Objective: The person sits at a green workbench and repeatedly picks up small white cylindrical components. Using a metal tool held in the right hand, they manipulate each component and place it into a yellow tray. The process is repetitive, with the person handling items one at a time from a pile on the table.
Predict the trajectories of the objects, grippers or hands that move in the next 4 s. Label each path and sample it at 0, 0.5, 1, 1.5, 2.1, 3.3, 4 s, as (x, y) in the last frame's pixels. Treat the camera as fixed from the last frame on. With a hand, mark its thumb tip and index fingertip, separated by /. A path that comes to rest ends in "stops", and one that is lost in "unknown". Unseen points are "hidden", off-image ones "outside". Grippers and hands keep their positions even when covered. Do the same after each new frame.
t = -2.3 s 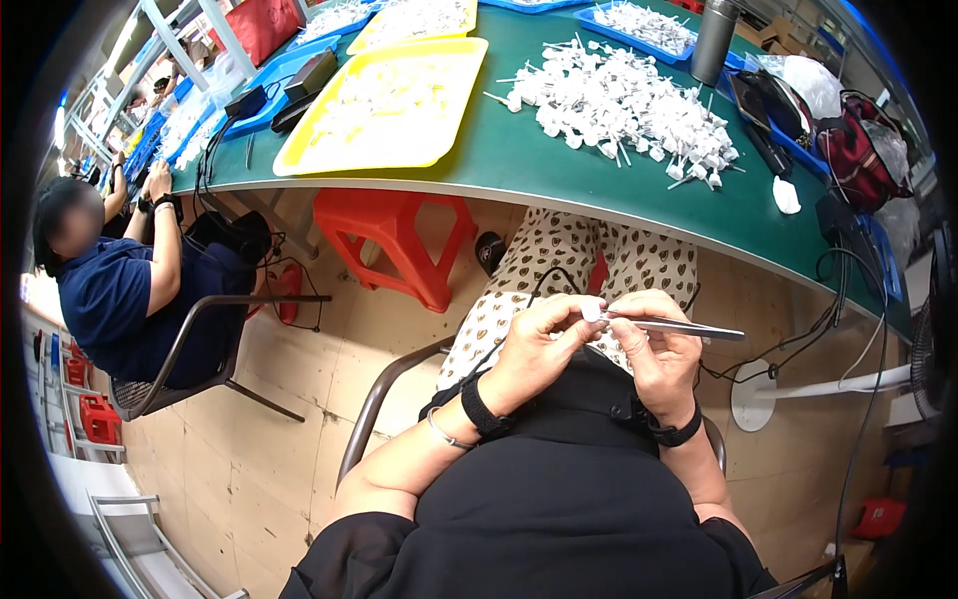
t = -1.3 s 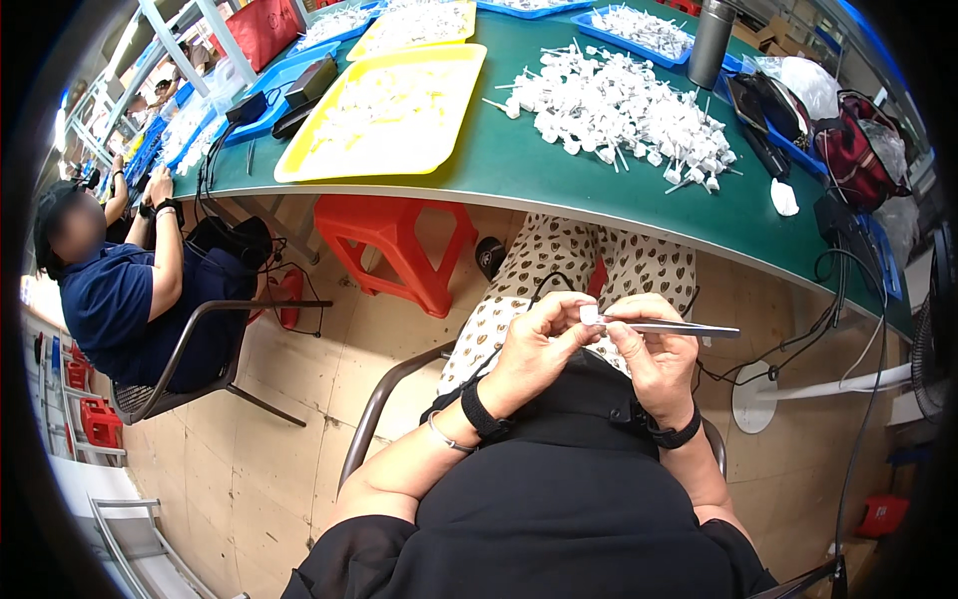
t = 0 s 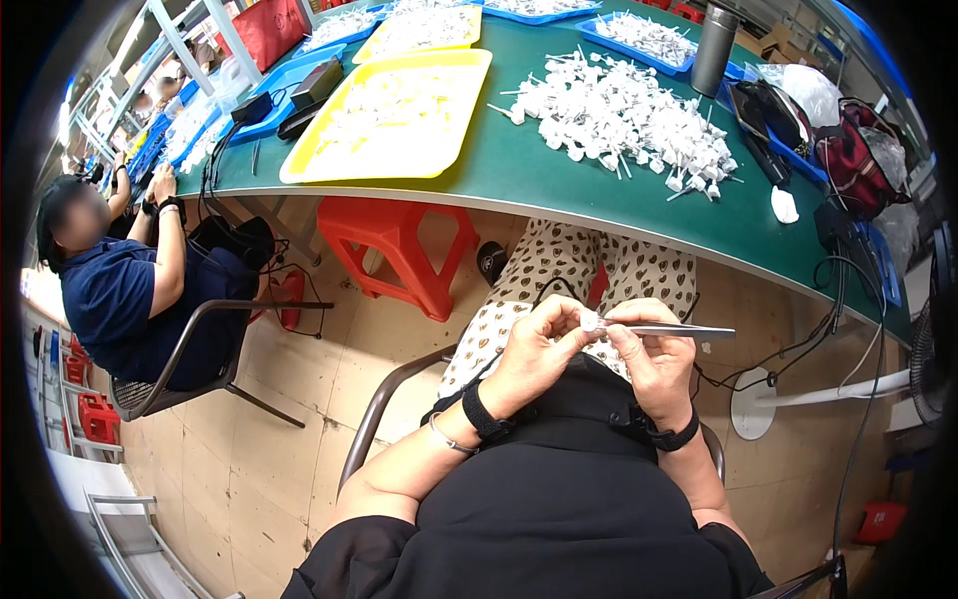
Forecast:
metal tweezers: (669, 329) (698, 315) (692, 316) (701, 317) (884, 425) (658, 320) (660, 321)
small white component with stem: (590, 320) (556, 243) hidden hidden hidden hidden hidden
small white component with stem: hidden hidden hidden (593, 108) (591, 316) stops
left hand: (593, 331)/(590, 318) (554, 248)/(549, 232) (571, 153)/(583, 127) (604, 124)/(588, 119) (579, 302)/(579, 304) (587, 325)/(592, 317) (589, 325)/(596, 315)
right hand: (609, 330)/(613, 317) (650, 308)/(653, 291) (641, 308)/(645, 296) (653, 319)/(653, 306) unknown

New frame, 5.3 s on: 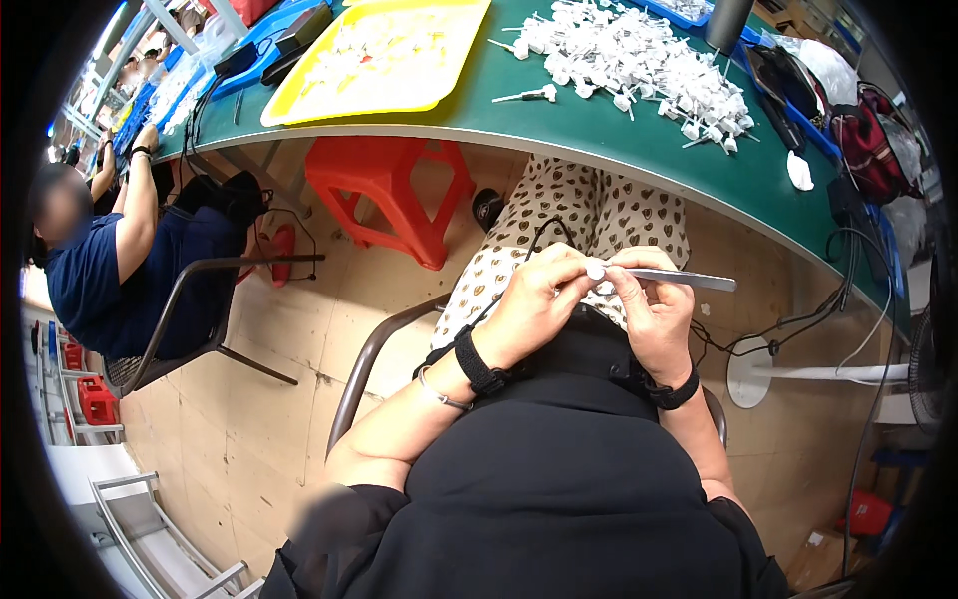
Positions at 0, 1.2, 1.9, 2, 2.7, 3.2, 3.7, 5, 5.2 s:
metal tweezers: (671, 276) (674, 270) (675, 269) (676, 269) (671, 275) (678, 273) (675, 270) (658, 297) (678, 274)

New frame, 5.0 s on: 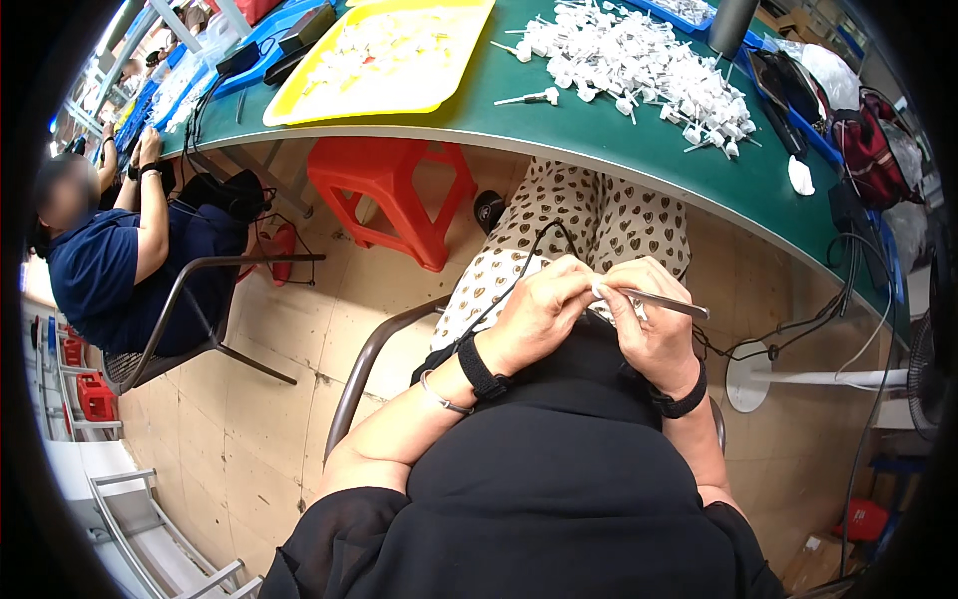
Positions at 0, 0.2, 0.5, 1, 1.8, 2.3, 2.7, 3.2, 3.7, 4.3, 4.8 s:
metal tweezers: (659, 301) (679, 278) (676, 275) (676, 271) (677, 270) (677, 269) (679, 269) (678, 268) (679, 267) (675, 293) (674, 288)
right hand: (605, 285)/(609, 278) (614, 277)/(617, 270) (618, 272)/(618, 266) (622, 270)/(621, 264) (622, 269)/(623, 261) (624, 268)/(623, 260) (626, 269)/(625, 261) (625, 267)/(625, 260) (626, 267)/(624, 261) (613, 278)/(619, 269) (614, 277)/(616, 268)

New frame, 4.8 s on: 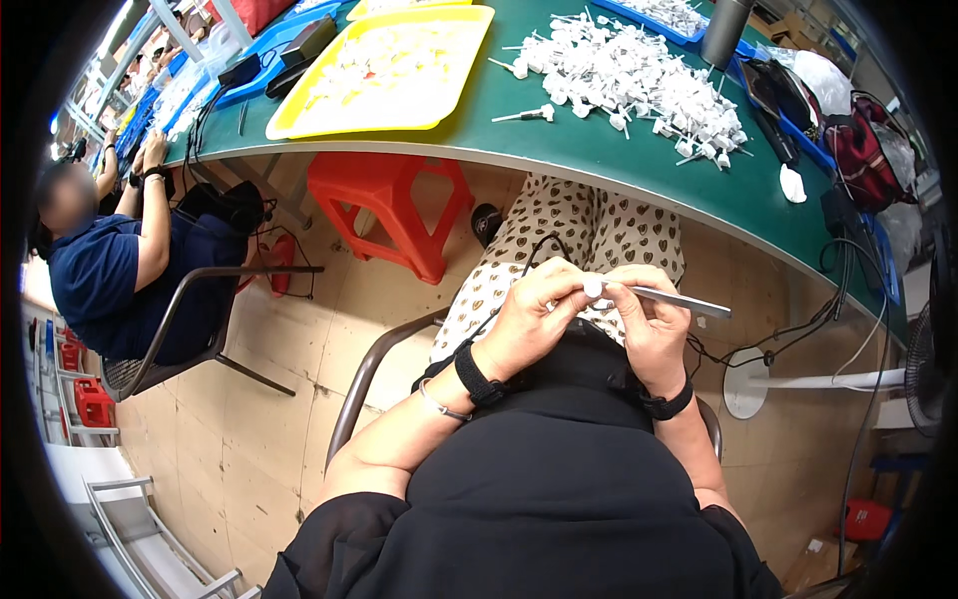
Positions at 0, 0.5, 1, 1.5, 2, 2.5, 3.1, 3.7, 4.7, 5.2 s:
metal tweezers: (668, 298) (673, 288) (672, 289) (690, 280) (693, 279) (698, 273) (678, 289) stops
small white component with stem: (591, 286) (589, 284) (582, 290) (498, 151) hidden hidden hidden hidden hidden hidden
small white component with stem: (537, 114) (537, 114) (537, 114) (537, 114) (538, 115) (595, 245) (595, 283) (597, 289) stops
left hand: (589, 296)/(598, 284) (587, 290)/(601, 277) (569, 290)/(598, 267) (509, 159)/(512, 136) (529, 115)/(525, 105) (606, 257)/(611, 259) (596, 292)/(602, 284) (598, 293)/(603, 282) (593, 297)/(601, 286) (597, 298)/(597, 292)
right hand: (609, 288)/(611, 279) (620, 285)/(622, 273) (626, 284)/(624, 272) (647, 274)/(648, 262) (648, 271)/(649, 261) (672, 266)/(665, 257) (620, 286)/(622, 274) stops

